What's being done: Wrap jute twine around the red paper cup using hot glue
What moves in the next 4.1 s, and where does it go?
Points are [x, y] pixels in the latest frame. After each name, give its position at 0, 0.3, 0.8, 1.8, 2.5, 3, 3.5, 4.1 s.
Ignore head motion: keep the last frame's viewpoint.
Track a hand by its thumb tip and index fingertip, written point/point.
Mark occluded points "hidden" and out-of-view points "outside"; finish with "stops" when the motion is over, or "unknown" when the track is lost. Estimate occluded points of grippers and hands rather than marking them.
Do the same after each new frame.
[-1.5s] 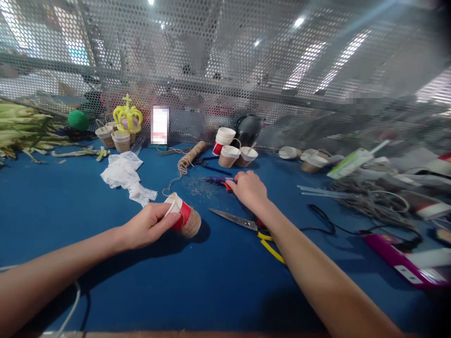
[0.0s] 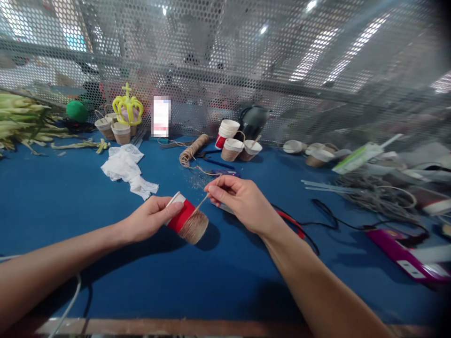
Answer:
red paper cup partly wrapped in twine: [187, 219] [189, 219] [188, 218] [189, 220] [190, 221] [190, 221] [189, 217] [182, 197]
jute twine strand: [203, 200] [202, 200] [202, 200] [202, 200] [200, 197] [198, 195] [197, 193] [181, 179]
left hand: [185, 202]/[187, 220] [184, 205]/[186, 223] [183, 203]/[183, 220] [183, 206]/[185, 225] [183, 209]/[187, 227] [182, 209]/[187, 227] [182, 202]/[185, 220] [181, 201]/[190, 192]
right hand: [207, 188]/[207, 193] [205, 189]/[204, 194] [205, 189]/[206, 194] [203, 189]/[207, 198] [198, 194]/[201, 203] [195, 197]/[199, 206] [196, 193]/[198, 204] [191, 202]/[193, 185]

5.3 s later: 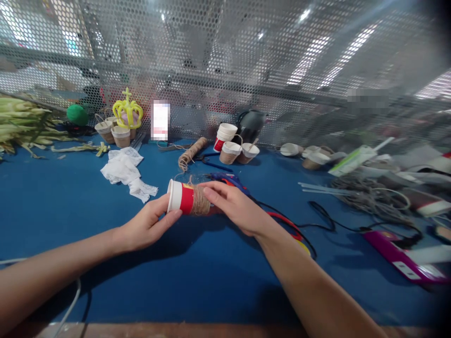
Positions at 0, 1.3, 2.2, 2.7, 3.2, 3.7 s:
red paper cup partly wrapped in twine: [189, 198] [182, 221] [180, 210] stops
blue hot glue gun: [232, 181] [232, 181] [236, 169] [228, 200] [226, 204] [226, 204]
left hand: [179, 213]/[192, 202] [185, 212]/[183, 222] [179, 200]/[182, 212] stops
right hand: [206, 188]/[198, 186] [198, 190]/[189, 193] [229, 184]/[230, 185] [220, 217]/[230, 229] [218, 219]/[237, 236] [218, 219]/[238, 236]

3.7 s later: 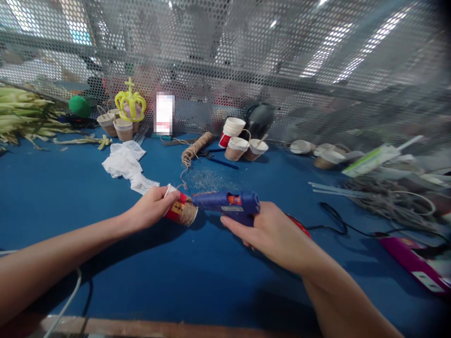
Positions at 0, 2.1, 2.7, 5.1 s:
blue hot glue gun: [233, 203] [230, 210] [230, 212] [232, 205]

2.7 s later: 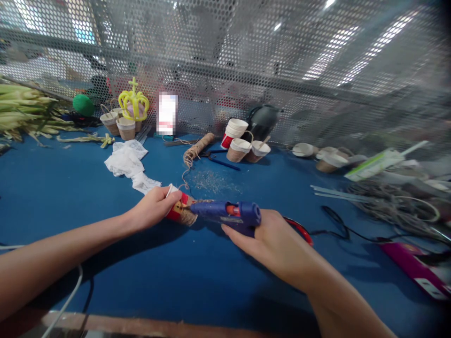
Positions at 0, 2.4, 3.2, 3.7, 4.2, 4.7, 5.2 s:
blue hot glue gun: [232, 213] [234, 206] [232, 215] [234, 202] [231, 200] [241, 176] [238, 180]
right hand: [229, 223]/[239, 236] [226, 221]/[243, 235] [227, 226]/[241, 239] [225, 216]/[240, 230] [223, 213]/[239, 230] [236, 185]/[241, 191] [238, 178]/[244, 188]

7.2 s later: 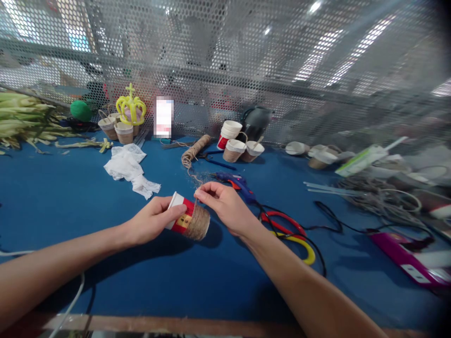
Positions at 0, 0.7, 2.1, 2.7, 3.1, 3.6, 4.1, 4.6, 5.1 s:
red paper cup partly wrapped in twine: [190, 218] [189, 215] [180, 201] [178, 197] [178, 192] [177, 190] [175, 194] [187, 222] [195, 245]
jute twine strand: [196, 196] [193, 192] [189, 183] [184, 177] [183, 174] [183, 174] [183, 174] [189, 192] [194, 196]
left hand: [187, 206]/[189, 217] [186, 204]/[193, 212] [179, 190]/[185, 198] [177, 184]/[184, 190] [183, 197]/[183, 191] [181, 196]/[182, 191] [183, 195]/[182, 194] [193, 230]/[185, 231] [199, 262]/[199, 264]
right hand: [195, 191]/[197, 196] [196, 189]/[194, 196] [197, 191]/[193, 183] [192, 193]/[197, 188] [186, 199]/[190, 185] [184, 202]/[190, 183] [183, 210]/[189, 187] [192, 190]/[184, 194] [192, 191]/[187, 184]

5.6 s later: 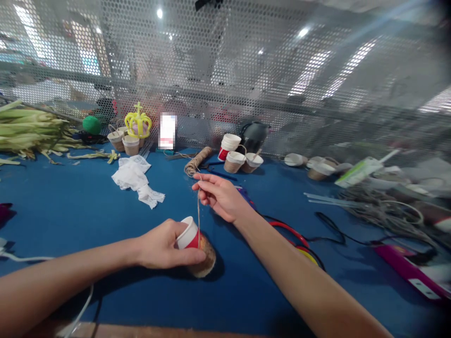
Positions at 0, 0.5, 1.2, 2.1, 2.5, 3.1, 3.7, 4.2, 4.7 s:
red paper cup partly wrapped in twine: [196, 248] [176, 205] [170, 204] [170, 208] [170, 208] [169, 206] [170, 204] [182, 220] [190, 238]
jute twine strand: [199, 200] [195, 190] [192, 193] [184, 200] [187, 199] [192, 198] [195, 199] [193, 198] [185, 205]
left hand: [205, 256]/[197, 260] [179, 191]/[173, 210] [172, 187]/[169, 180] [186, 201]/[188, 203] [184, 200]/[186, 200] [171, 187]/[180, 175] [173, 189]/[172, 201] [185, 199]/[188, 213] [199, 226]/[197, 234]
right hand: [198, 183]/[196, 178] [196, 187]/[193, 189] [195, 193]/[195, 194] [183, 202]/[187, 206] [190, 199]/[192, 204] [200, 192]/[194, 191] [183, 234]/[193, 244] [196, 194]/[190, 183] [174, 196]/[168, 190]

